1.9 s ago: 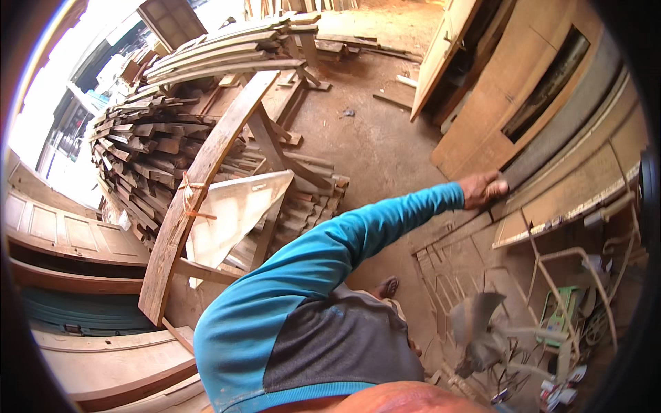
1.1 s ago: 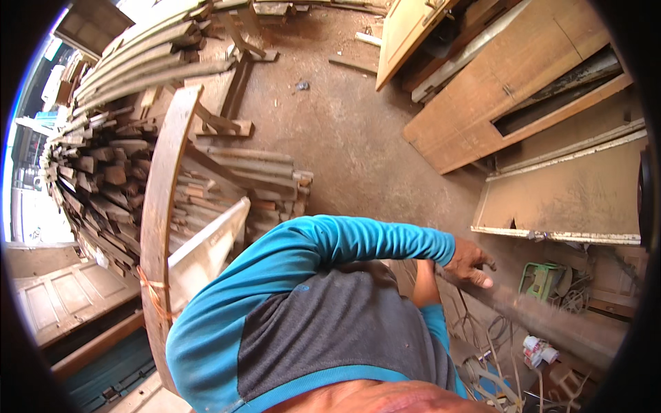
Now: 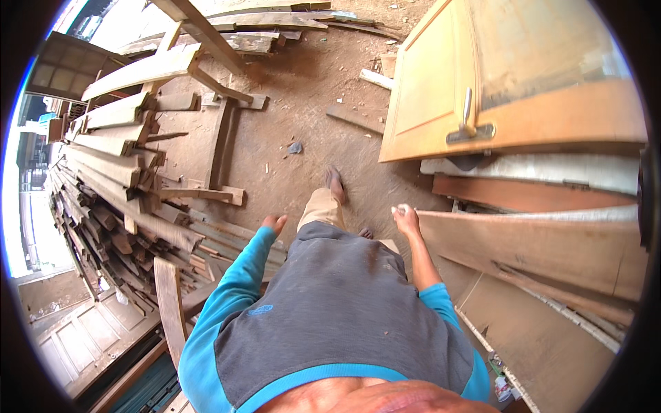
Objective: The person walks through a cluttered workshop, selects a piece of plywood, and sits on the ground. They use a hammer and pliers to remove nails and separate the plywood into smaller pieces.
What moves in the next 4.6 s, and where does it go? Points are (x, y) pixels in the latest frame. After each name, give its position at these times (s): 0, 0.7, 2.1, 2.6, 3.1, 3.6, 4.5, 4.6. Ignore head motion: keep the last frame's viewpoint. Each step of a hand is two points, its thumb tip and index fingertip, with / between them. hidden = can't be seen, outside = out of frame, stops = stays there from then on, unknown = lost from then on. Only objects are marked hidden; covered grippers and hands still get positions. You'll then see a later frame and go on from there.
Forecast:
left hand: (287, 216)/(282, 220) (308, 49)/(303, 57) outside outside outside outside outside outside
right hand: (392, 211)/(398, 209) (400, 109)/(402, 118) outside outside outside outside outside outside

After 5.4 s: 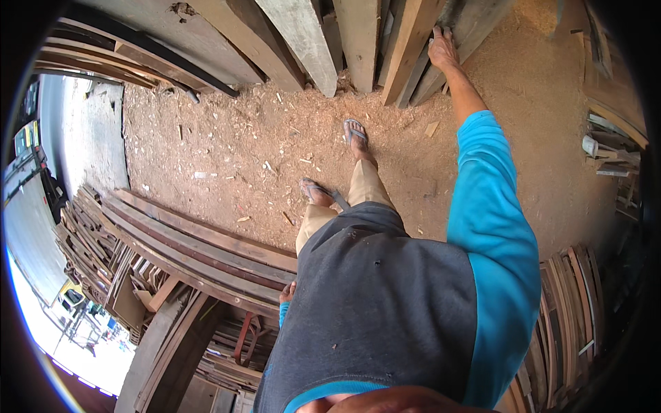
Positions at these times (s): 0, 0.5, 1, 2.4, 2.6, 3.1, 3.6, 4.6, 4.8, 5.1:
short dark wooden plank: (430, 57) (425, 92) (401, 118) (132, 124) (140, 122) (118, 125) (82, 130) (66, 129) (63, 126) (69, 117)
left hand: (291, 280)/(290, 280) (280, 266)/(282, 266) (287, 244)/(293, 244) (187, 217)/(194, 218) (164, 208)/(171, 207) (108, 187)/(114, 190) (83, 175)/(86, 177) (65, 164)/(67, 165) (59, 162)/(60, 162) (60, 161)/(61, 161)
right hand: (438, 44)/(440, 31) (436, 93)/(459, 84) (411, 119)/(427, 109) (123, 130)/(117, 120) (131, 125)/(126, 111) (115, 128)/(115, 114) (74, 130)/(75, 119) (63, 128)/(64, 121) (61, 125)/(62, 118) (68, 116)/(72, 111)

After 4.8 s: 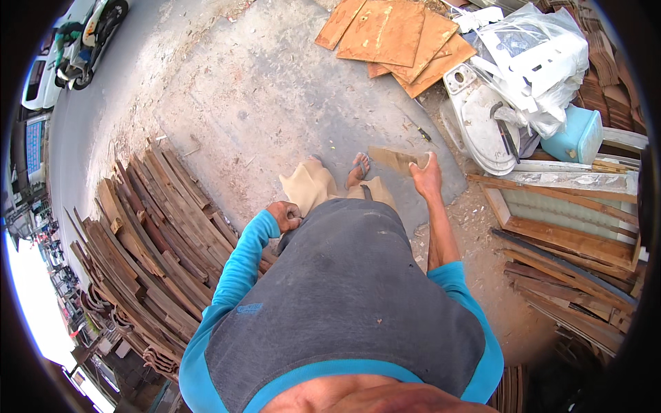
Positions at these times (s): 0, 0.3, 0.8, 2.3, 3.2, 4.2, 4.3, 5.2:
short dark wooden plank: (398, 160) (371, 117) (367, 74) (372, 100) (368, 104) stops
orange plywood panel with a hole: (382, 32) (382, 32) (382, 32) (383, 39) (357, 60) (332, 72) (333, 73) (330, 105)
left hand: (297, 222)/(296, 219) (275, 202)/(275, 200) (262, 173)/(260, 170) (354, 55)/(362, 44) (313, 68)/(322, 61) (301, 67)/(309, 65) (302, 67)/(308, 65) (293, 122)/(295, 118)
right hand: (412, 164)/(429, 154) (405, 138)/(416, 139) (339, 208)/(348, 221) (375, 115)/(385, 107) (395, 84)/(386, 84) (355, 76)/(352, 70) (358, 77)/(352, 72) (380, 101)/(381, 105)

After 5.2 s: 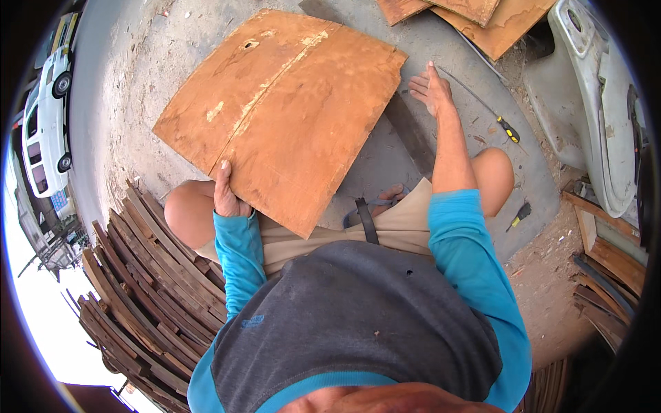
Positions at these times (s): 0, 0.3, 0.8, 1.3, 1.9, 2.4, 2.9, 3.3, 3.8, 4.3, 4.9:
orange plywood panel with a hole: (281, 108) (296, 111) (328, 107) (323, 97) (346, 96) stops
claw hammer: hidden hidden hidden hidden hidden hidden hidden hidden (477, 201) (408, 97) (410, 88)
left hand: (227, 162)/(239, 147) (241, 172)/(253, 157) (260, 155)/(268, 150) (242, 146)/(254, 159) (340, 112)/(299, 105) (342, 117)/(299, 111) (347, 118)/(303, 105) (346, 123)/(302, 105) (351, 122)/(303, 102) (355, 126)/(306, 106) (354, 126)/(306, 106)
right hand: (419, 67)/(421, 75) (421, 64)/(431, 81) (442, 65)/(453, 73) (512, 175)/(525, 180) unknown

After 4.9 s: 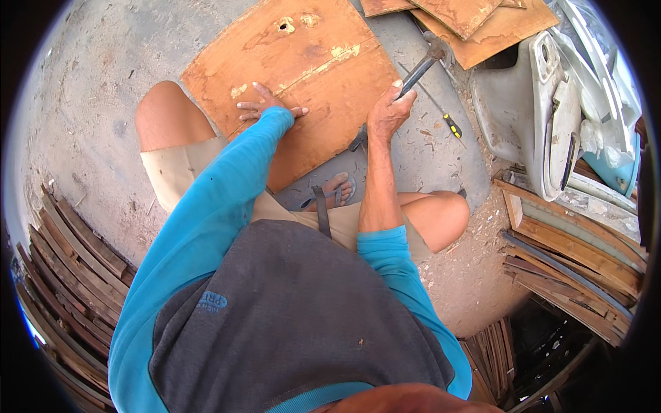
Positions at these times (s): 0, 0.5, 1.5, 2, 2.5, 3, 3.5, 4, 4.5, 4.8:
orange plywood panel with a hole: (296, 83) (296, 83) (296, 83) (296, 83) (296, 83) (296, 83) (296, 83) (296, 83) (300, 66) (241, 60)
claw hammer: (401, 91) (394, 102) (379, 102) (378, 105) (346, 61) (326, 27) (366, 60) (412, 115) (419, 107) (419, 107)
left hand: (304, 119)/(252, 93) (308, 115)/(256, 90) (304, 114)/(253, 89) (308, 115)/(255, 89) (279, 95)/(241, 63) (281, 100)/(244, 66) (279, 99)/(240, 66) (279, 98)/(241, 64) (266, 44)/(226, 28) unknown
right hand: (391, 90)/(392, 96) (389, 107)/(399, 103) (374, 98)/(378, 103) (374, 97)/(379, 103) (347, 51)/(343, 63) (324, 19)/(327, 27) (361, 52)/(368, 62) (399, 81)/(417, 84) (402, 56)/(416, 65) (347, 41)/(395, 40)

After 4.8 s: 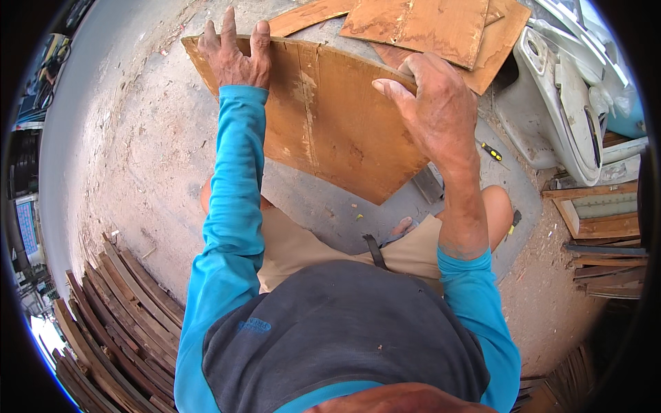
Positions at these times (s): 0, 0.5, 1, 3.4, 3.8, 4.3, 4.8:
orange plywood panel with a hole: (315, 114) (293, 147) (272, 169) (293, 122) (266, 150) (280, 151) (279, 153)
long black pincer pliers: (593, 136) (593, 136) (593, 136) (586, 132) (576, 163) (366, 178) (322, 133)
left hand: (272, 30)/(235, 14) (235, 77)/(237, 82) (242, 113)/(222, 119) (270, 46)/(251, 33) (220, 64)/(219, 59) (230, 58)/(230, 50) (226, 63)/(226, 53)
right hand: (383, 86)/(410, 78) (352, 182)/(361, 153) (267, 158)/(289, 173) (586, 130)/(591, 133) (587, 152)/(579, 151) (383, 179)/(359, 162) (361, 148)/(319, 125)

